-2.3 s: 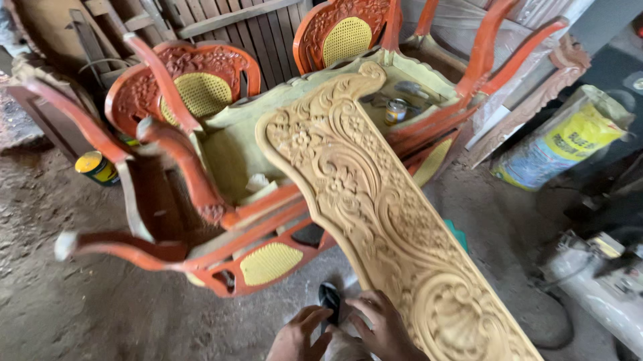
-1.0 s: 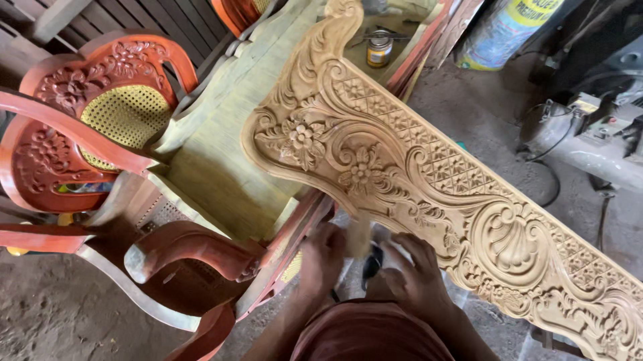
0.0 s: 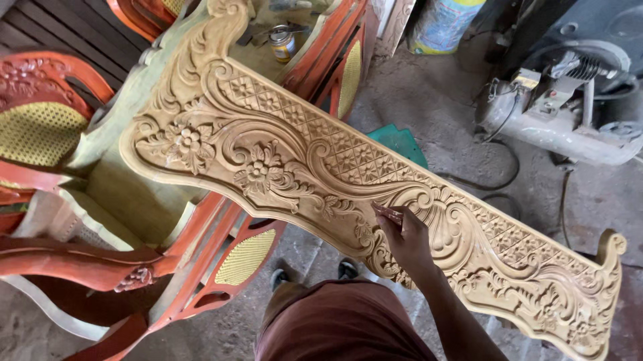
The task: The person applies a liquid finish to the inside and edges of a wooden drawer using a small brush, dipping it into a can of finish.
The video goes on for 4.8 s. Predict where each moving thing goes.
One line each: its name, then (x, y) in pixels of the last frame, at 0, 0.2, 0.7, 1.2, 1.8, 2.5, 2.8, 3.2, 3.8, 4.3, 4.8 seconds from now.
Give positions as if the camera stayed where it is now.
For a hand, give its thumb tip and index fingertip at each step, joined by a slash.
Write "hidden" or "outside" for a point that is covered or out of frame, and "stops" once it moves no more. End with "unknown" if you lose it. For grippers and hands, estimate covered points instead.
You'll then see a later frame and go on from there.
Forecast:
small folded piece of sandpaper: (388, 213) (386, 213) (372, 198) hidden hidden hidden hidden (314, 181) (364, 196) hidden hidden
left hand: (303, 314)/(306, 268) (307, 300)/(306, 247) (282, 139)/(268, 113) (268, 144)/(257, 113) (272, 148)/(261, 116) (273, 145)/(262, 113) (271, 143)/(260, 110) (282, 146)/(286, 114) (290, 156)/(289, 121) (301, 163)/(301, 127) (303, 164)/(303, 129)
right hand: (382, 218)/(385, 210) (381, 218)/(384, 205) (369, 203)/(366, 193) (313, 143)/(311, 129) (335, 187)/(329, 175) (334, 193)/(325, 181) (324, 193)/(323, 179) (319, 193)/(321, 183) (330, 210)/(336, 192) (405, 208)/(399, 186) (380, 195)/(380, 191)

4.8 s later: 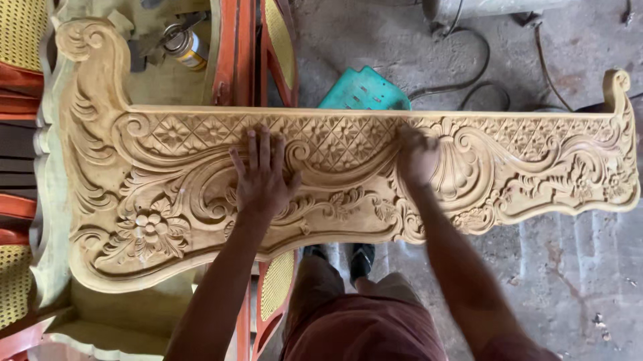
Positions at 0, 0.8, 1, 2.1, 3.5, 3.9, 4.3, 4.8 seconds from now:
right hand: (390, 155)/(388, 151) (383, 169)/(382, 163) (397, 186)/(387, 181) (398, 206)/(399, 191) (407, 219)/(389, 209) (375, 244)/(365, 235) (351, 242)/(342, 239) (331, 243)/(327, 231)

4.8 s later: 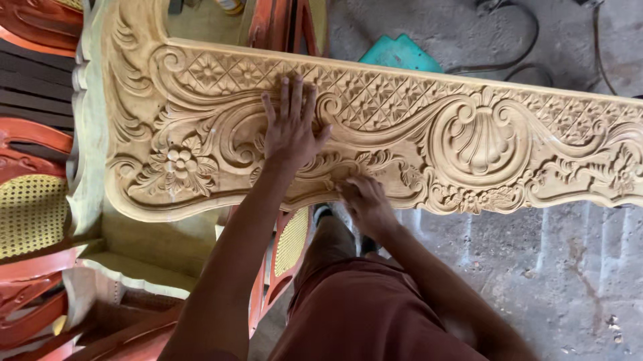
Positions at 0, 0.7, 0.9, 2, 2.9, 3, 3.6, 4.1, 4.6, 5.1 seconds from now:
small folded piece of sandpaper: (344, 186) hidden hidden (337, 191) (335, 189) (342, 194) (348, 191) (369, 136) (360, 114) hidden
right hand: (349, 206)/(346, 193) (349, 201)/(345, 187) (356, 190)/(354, 181) (348, 205)/(349, 192) (338, 199)/(338, 190) (339, 200)/(338, 189) (348, 198)/(345, 187) (366, 125)/(366, 120) (359, 108)/(357, 104) (377, 163)/(371, 159)

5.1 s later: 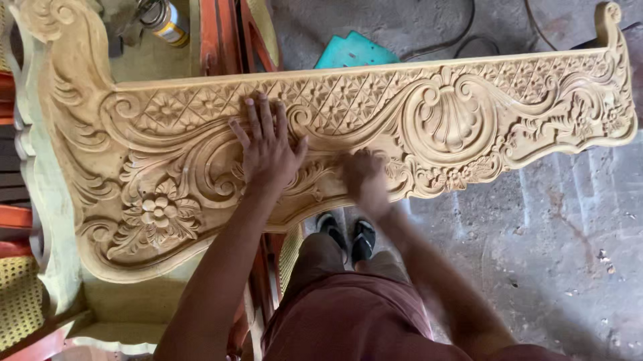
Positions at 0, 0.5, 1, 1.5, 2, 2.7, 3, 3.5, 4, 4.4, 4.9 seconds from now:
small folded piece of sandpaper: hidden hidden hidden (347, 195) (318, 201) (263, 259) (252, 257) (186, 173) (186, 176) hidden hidden
left hand: (305, 135)/(278, 99) (305, 133)/(277, 97) (306, 132)/(278, 99) (343, 203)/(332, 195) (304, 220)/(301, 214) (252, 271)/(264, 255) (242, 265)/(253, 257) (149, 216)/(113, 203) (126, 205)/(77, 203) (150, 197)/(81, 198) (167, 204)/(84, 197)
right hand: (354, 161)/(348, 158) (364, 209)/(356, 198) (347, 208)/(347, 207) (357, 176)/(349, 185) (328, 213)/(320, 193) (266, 252)/(240, 255) (251, 254)/(225, 254) (167, 183)/(204, 176) (182, 180)/(200, 171) (198, 193)/(192, 182) (191, 197)/(185, 190)

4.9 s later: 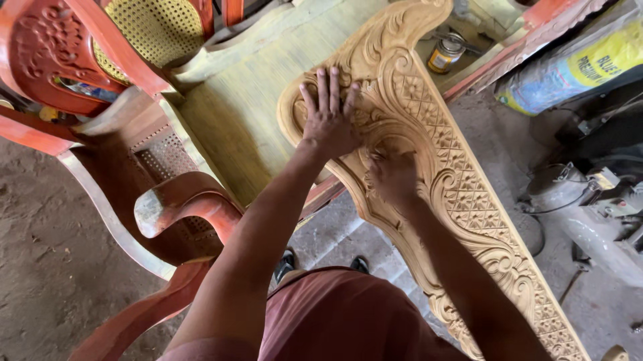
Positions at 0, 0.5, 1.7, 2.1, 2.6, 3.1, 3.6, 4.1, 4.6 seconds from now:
left hand: (368, 138)/(352, 78) (350, 161)/(357, 82) stops
right hand: (374, 152)/(376, 145) (371, 149)/(376, 147) (381, 150)/(386, 153) (387, 139)/(391, 148) (390, 135)/(396, 137) (401, 147)/(397, 146) (401, 162)/(400, 158) (416, 149)/(416, 142) (425, 177)/(434, 190)

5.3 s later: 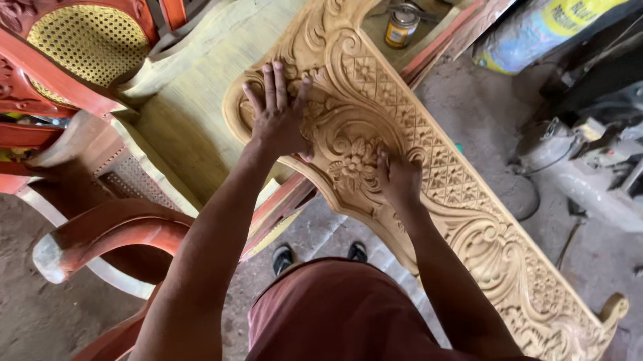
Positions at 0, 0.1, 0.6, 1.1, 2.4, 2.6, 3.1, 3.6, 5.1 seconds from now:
small folded piece of sandpaper: (382, 153) (380, 158) (368, 184) (354, 213) (277, 169) (302, 155) hidden hidden (277, 154)
left hand: (312, 159)/(307, 76) (313, 160)/(307, 78) (310, 158)/(307, 78) (310, 160)/(307, 79) (295, 176)/(288, 163) (320, 171)/(300, 145) (270, 177)/(266, 153) (313, 189)/(313, 170) (306, 158)/(289, 137)
right hand: (381, 164)/(385, 158) (379, 168)/(382, 161) (368, 165)/(376, 165) (343, 202)/(342, 191) (360, 152)/(369, 129) (357, 152)/(368, 120) (356, 149)/(368, 112) stops

